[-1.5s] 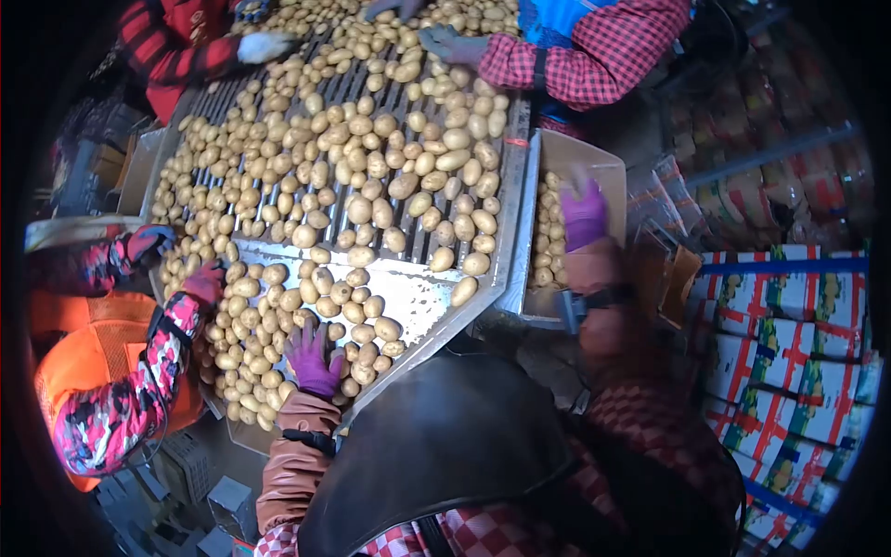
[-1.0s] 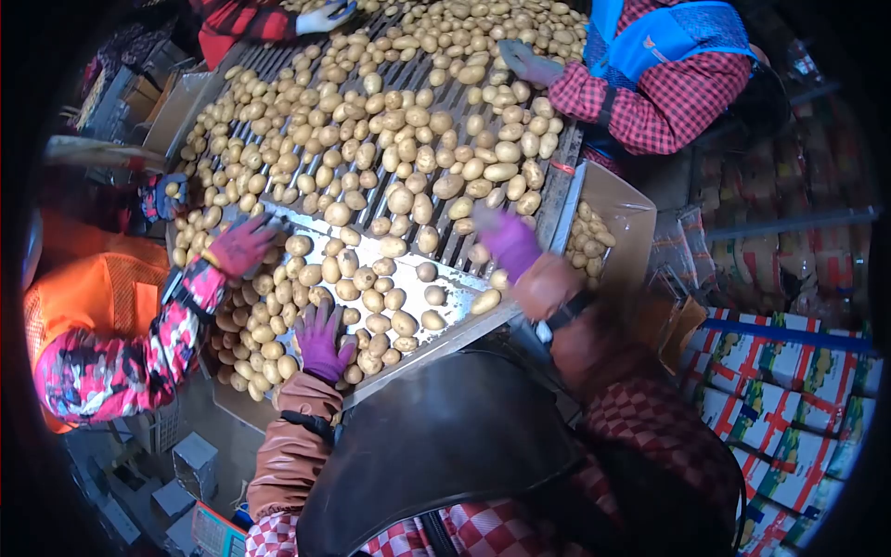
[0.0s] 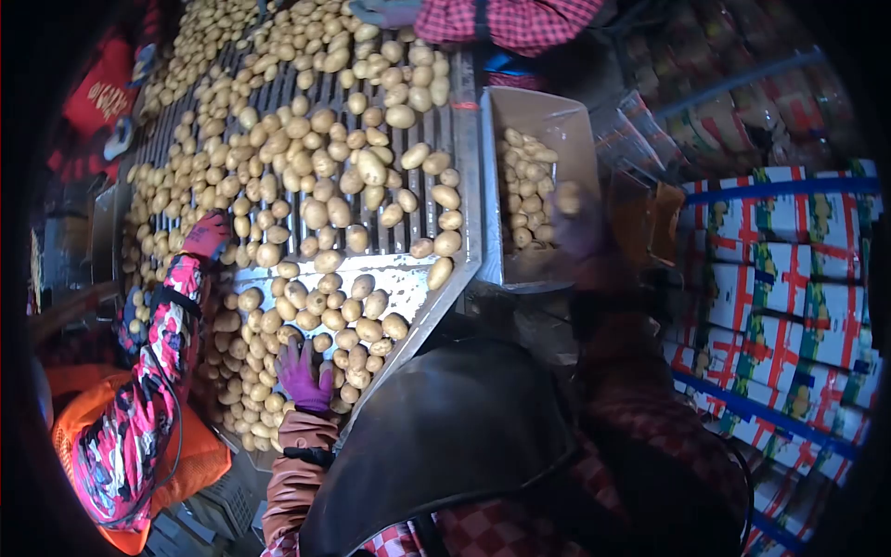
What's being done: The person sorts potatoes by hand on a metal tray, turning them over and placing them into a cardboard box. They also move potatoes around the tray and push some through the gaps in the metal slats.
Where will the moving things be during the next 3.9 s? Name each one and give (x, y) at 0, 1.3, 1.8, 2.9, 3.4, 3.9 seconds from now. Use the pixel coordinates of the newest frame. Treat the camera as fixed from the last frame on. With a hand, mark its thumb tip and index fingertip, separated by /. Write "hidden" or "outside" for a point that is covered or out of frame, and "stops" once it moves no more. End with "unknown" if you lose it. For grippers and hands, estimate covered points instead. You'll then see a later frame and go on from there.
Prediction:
long yellow potato: (370, 167) (481, 195) hidden hidden hidden hidden
oval yellow potato: hidden hidden hidden (314, 350) (380, 296) hidden
left hand: (329, 368)/(309, 342) (311, 390)/(300, 376) (295, 423)/(278, 418) (240, 343)/(229, 331) (289, 373)/(264, 354) (328, 396)/(308, 376)
right hand: (566, 193)/(556, 186) (499, 175)/(466, 176) (321, 278)/(320, 266) (320, 362)/(296, 348) (366, 277)/(359, 284) (381, 228)/(371, 205)

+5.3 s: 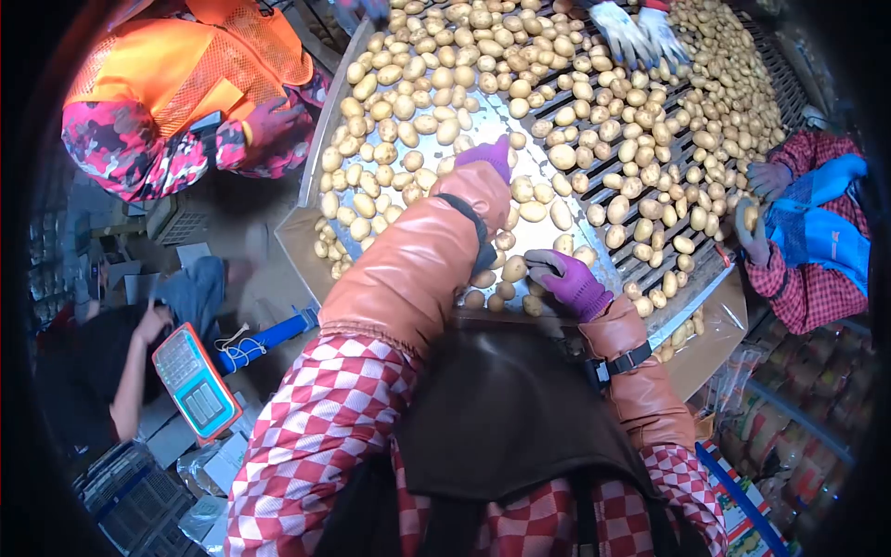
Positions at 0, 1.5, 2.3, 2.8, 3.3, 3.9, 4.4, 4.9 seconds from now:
left hand: (505, 167)/(503, 139) (421, 274)/(419, 252) (432, 206)/(429, 195) (423, 258)/(416, 228) (431, 295)/(423, 259) (427, 165)/(410, 136) (447, 281)/(449, 257) (463, 191)/(461, 175)
right hand: (537, 273)/(529, 257) (630, 267)/(617, 255) (507, 283)/(513, 237) (567, 274)/(563, 257) (507, 201)/(509, 169) (501, 275)/(493, 252) (550, 262)/(546, 236) (528, 280)/(533, 244)

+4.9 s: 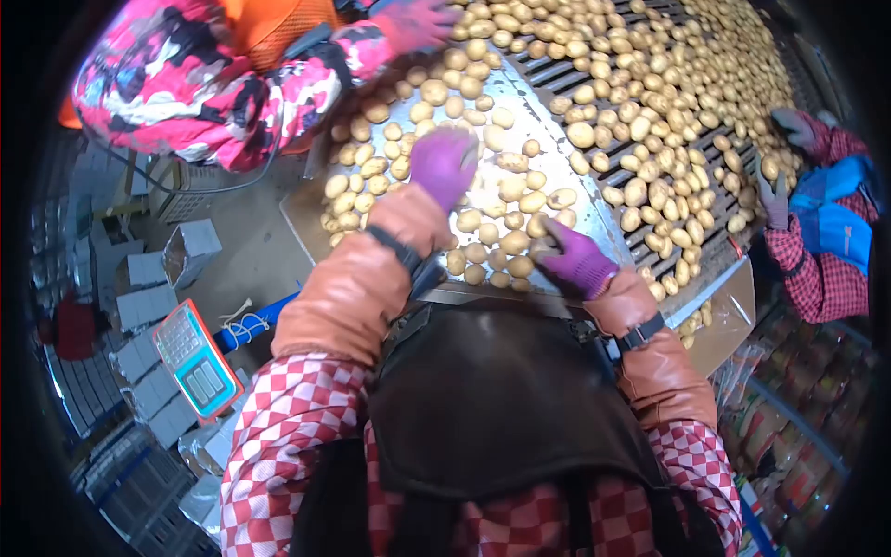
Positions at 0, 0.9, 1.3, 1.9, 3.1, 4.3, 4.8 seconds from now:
yellow potato with dark blemish: (561, 198) (561, 198) (561, 198) (565, 221) hidden hidden hidden
left hand: (479, 163)/(477, 148) (423, 137)/(418, 131) (451, 159)/(449, 144) (565, 222)/(560, 195) (526, 214)/(537, 182) (400, 240)/(389, 222) (434, 212)/(424, 173)
right hand: (543, 258)/(549, 221) (572, 249)/(570, 223) (584, 260)/(583, 233) (588, 237)/(567, 221) (631, 442)/(636, 441) (525, 167)/(538, 132) (494, 232)/(483, 202)

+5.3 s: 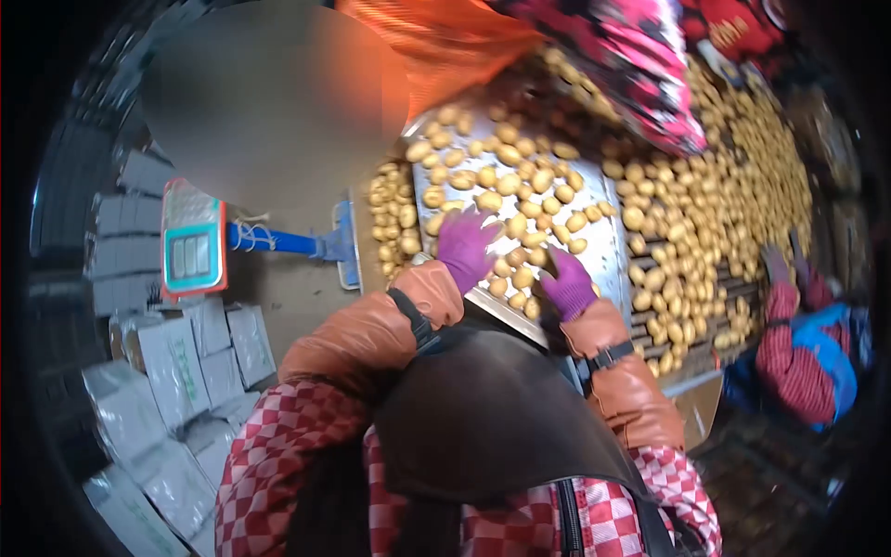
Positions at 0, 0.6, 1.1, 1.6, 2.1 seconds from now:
left hand: (493, 256)/(498, 228) (521, 220)/(527, 197) (468, 233)/(470, 207) (442, 205)/(444, 185) (449, 214)/(445, 190)
right hand: (545, 276)/(552, 251) (607, 335)/(618, 317) (612, 345)/(624, 331) (610, 345)/(620, 331) (609, 348)/(617, 331)

